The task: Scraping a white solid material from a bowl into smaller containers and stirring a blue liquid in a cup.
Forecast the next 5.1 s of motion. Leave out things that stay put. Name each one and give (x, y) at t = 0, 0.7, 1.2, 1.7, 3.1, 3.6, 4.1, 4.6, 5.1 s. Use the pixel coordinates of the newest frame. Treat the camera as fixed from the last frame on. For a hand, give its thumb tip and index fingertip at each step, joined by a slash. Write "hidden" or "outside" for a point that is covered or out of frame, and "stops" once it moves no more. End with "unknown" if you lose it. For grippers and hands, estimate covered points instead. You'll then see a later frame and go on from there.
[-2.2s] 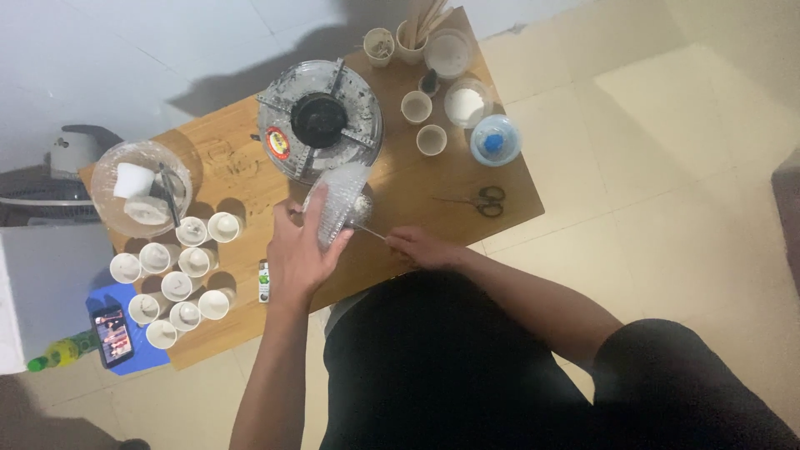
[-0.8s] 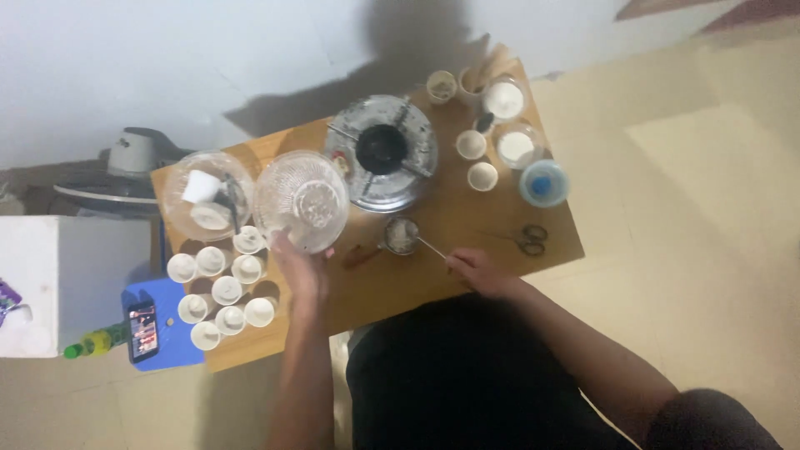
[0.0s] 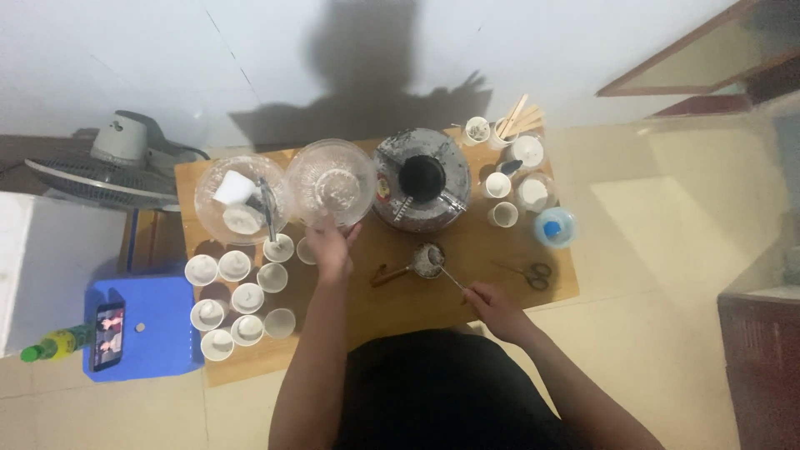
metal spoon: (448, 274) (456, 249) (471, 252) (453, 250) (365, 214) (347, 208) stops
small metal pan with wooden handle: (428, 261) (428, 261) (428, 261) (428, 261) (415, 278) (385, 275) (394, 267) (406, 262) (425, 252)
left hand: (323, 209)/(312, 221) (377, 227)/(370, 231) (416, 212)/(398, 212) (371, 229)/(364, 233) (426, 305)/(405, 310) (409, 305)/(384, 305) (404, 296)/(397, 312) (415, 295)/(412, 305) (436, 269)/(430, 283)
right hand: (467, 289)/(466, 307) (474, 267)/(473, 284) (507, 268)/(500, 283) (489, 266)/(488, 279) (399, 229)/(398, 240) (402, 229)/(391, 204) (498, 261)/(487, 255) (490, 282)/(478, 268) (441, 284)/(432, 281)

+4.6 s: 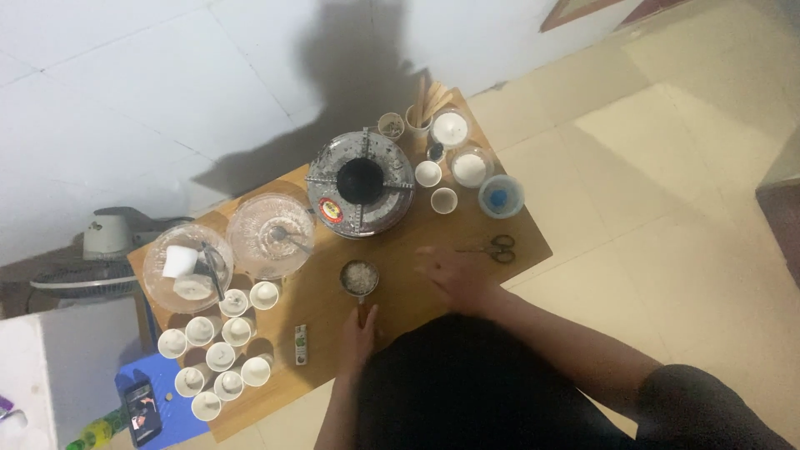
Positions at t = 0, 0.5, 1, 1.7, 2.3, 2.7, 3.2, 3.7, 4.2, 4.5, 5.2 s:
small metal pan with wooden handle: (359, 278) (371, 264) (373, 265) (377, 272) stops
slim metal utility knife: (212, 270) (212, 270) (212, 270) (212, 270) (212, 270) (212, 270) (202, 272) (315, 278) (440, 285) (498, 226) (537, 193)
left hand: (374, 308)/(376, 318) (378, 280)/(388, 291) (380, 281)/(391, 288) (361, 314)/(362, 321) (306, 362)/(302, 358) (282, 378)/(293, 371) (286, 441)/(295, 434) (299, 359)/(305, 339) (459, 291)/(459, 288) (523, 232)/(521, 236) (511, 223)/(488, 214)
right hand: (429, 278)/(416, 268) (396, 291)/(391, 288) (391, 306)/(393, 291) (469, 254)/(465, 251) (392, 248)/(389, 247) (272, 293)/(272, 303) (222, 300)/(211, 295) (299, 303)/(303, 309) (476, 302)/(462, 298) (528, 245)/(517, 237) (557, 186)/(550, 191)

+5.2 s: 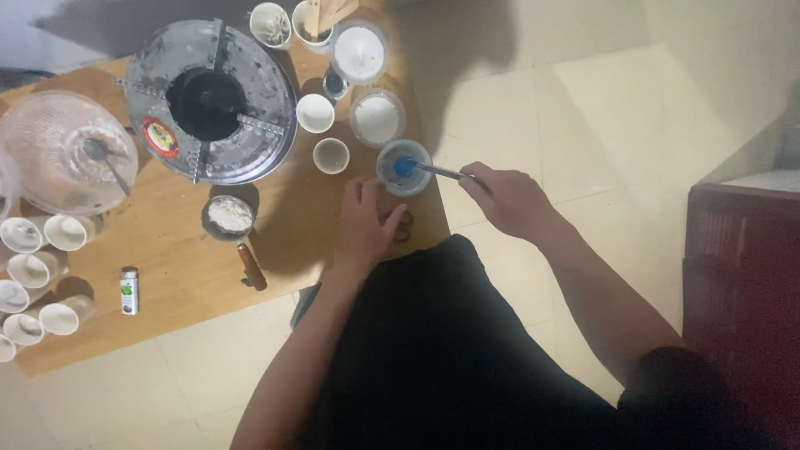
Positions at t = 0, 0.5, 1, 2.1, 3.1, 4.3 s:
slim metal utility knife: (448, 174) (436, 174) (436, 167) (428, 185) stops
left hand: (404, 206)/(382, 187) (413, 194)/(387, 161) (412, 195)/(387, 160) (417, 193)/(380, 145) stops
right hand: (467, 176)/(463, 176) (455, 177)/(470, 193) (458, 171)/(465, 185) (445, 189)/(448, 199) (439, 186)/(443, 190) (439, 174)/(459, 193)

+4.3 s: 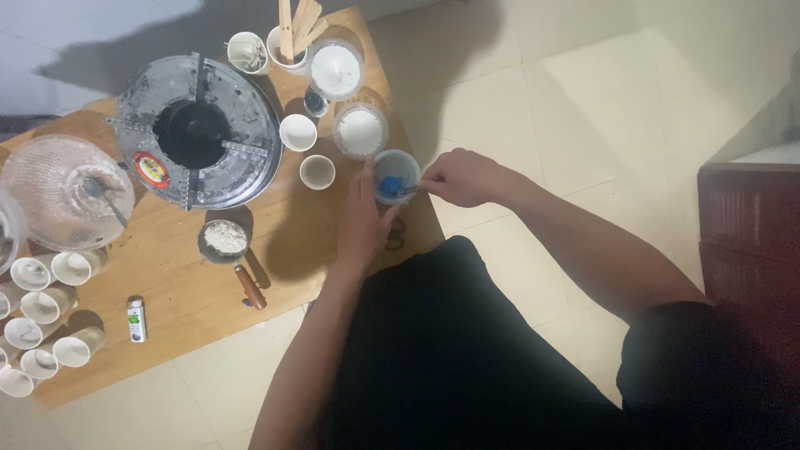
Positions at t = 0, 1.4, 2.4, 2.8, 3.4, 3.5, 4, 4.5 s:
slim metal utility knife: (414, 189) (418, 172) (429, 177) stops
left hand: (403, 203)/(370, 156) (407, 200)/(372, 152) (402, 200)/(386, 166) (404, 196)/(389, 179) (395, 192)/(389, 176) (392, 191)/(387, 177) (386, 184)/(386, 183) (387, 180)/(385, 176)
right hand: (425, 180)/(446, 198) (434, 169)/(450, 172) (442, 172)/(437, 174) (432, 180)/(437, 188) (434, 178)/(434, 189) (436, 178)/(439, 191) (441, 177)/(457, 198) (444, 176)/(459, 196)

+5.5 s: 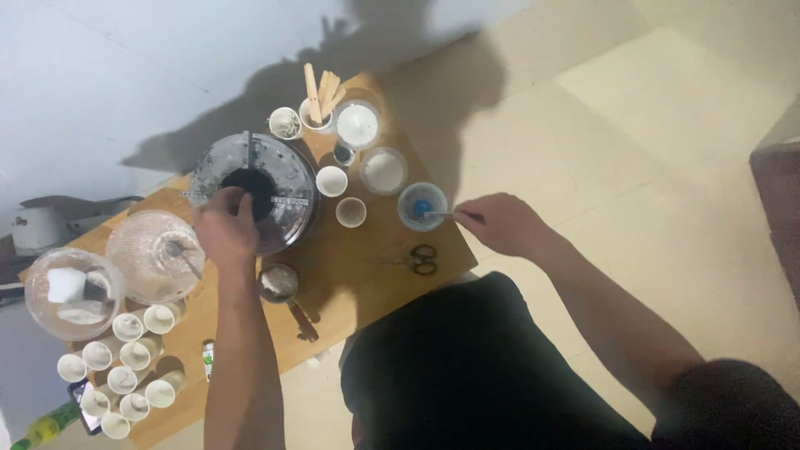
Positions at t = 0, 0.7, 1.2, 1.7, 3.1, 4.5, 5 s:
slim metal utility knife: (450, 214) (400, 257) (317, 276) (353, 259) (307, 272) (258, 291) (255, 292)
white and green lighter: (209, 360) (209, 360) (209, 360) (209, 360) (241, 319) (239, 310) (229, 324)
left hand: (245, 199)/(240, 193) (212, 211)/(214, 200) (181, 344)/(187, 334) (220, 338)/(227, 330) (220, 334)/(232, 313) (214, 302)/(244, 334) (194, 324)/(232, 350)
right hand: (457, 217)/(454, 216) (410, 265)/(414, 261) (328, 284)/(329, 281) (365, 269)/(371, 261) (325, 277)/(327, 270) (290, 291)/(283, 291) (288, 298)/(284, 294)

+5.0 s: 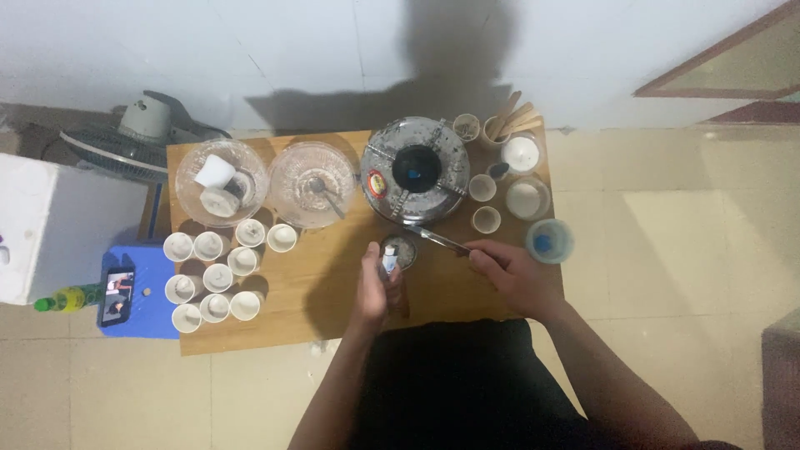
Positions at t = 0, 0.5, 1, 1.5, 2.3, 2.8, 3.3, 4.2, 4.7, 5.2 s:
slim metal utility knife: (439, 239) (434, 245) (439, 248) (434, 232) (433, 177) (425, 172) (424, 170) (429, 173) (445, 166) (577, 228)
white and green lighter: (389, 259) (389, 258) (392, 259) (384, 265) (355, 278) (375, 179) (387, 182) (351, 265) (362, 270) (404, 293)
left hand: (373, 243)/(394, 280) (383, 238)/(395, 278) (387, 250)/(396, 276) (366, 242)/(394, 275) (348, 265)/(359, 292) (376, 191)/(383, 215) (397, 180)/(389, 203) (358, 279)/(355, 256) (375, 283)/(372, 271) (404, 298)/(410, 294)
right hand: (475, 254)/(459, 251) (471, 257)/(456, 254) (471, 256)/(454, 256) (478, 245)/(462, 245) (447, 183)/(443, 191) (441, 177)/(441, 192) (441, 176)/(447, 196) (441, 179)/(447, 196) (460, 172)/(454, 182) (598, 255)/(593, 257)

